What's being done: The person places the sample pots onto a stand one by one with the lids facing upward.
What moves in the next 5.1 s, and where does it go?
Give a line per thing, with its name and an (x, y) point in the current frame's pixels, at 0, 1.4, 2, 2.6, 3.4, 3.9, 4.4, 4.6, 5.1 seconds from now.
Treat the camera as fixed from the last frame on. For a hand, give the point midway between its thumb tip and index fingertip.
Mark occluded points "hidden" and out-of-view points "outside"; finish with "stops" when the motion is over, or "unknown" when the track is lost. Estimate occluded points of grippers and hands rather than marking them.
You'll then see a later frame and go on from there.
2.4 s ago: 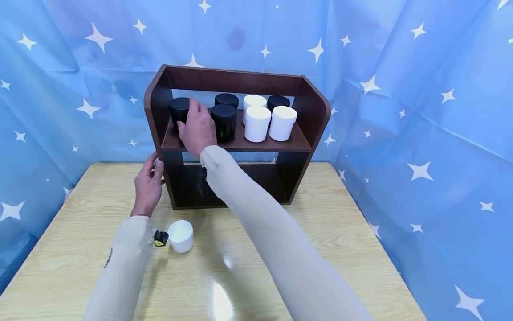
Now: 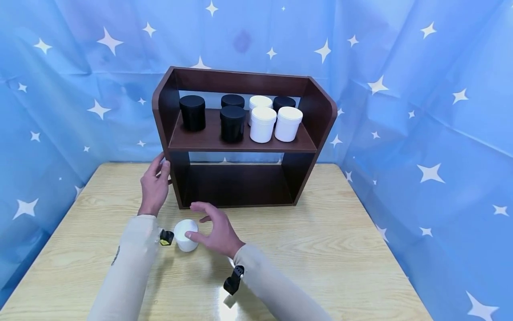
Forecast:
white sample pot: (186, 235) (187, 235) (196, 229) (199, 210) (200, 182) (200, 164) (198, 140) (198, 138) (196, 131)
right hand: (193, 220) (194, 235) (203, 229) (207, 210) (209, 181) (210, 162) (207, 140) (208, 136) (205, 131)

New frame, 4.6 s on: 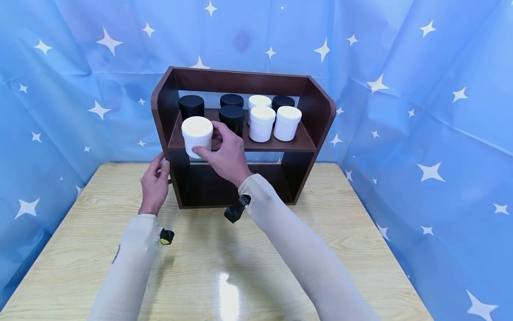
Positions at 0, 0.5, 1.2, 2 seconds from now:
white sample pot: (197, 137) (195, 131) (195, 125) (195, 120)

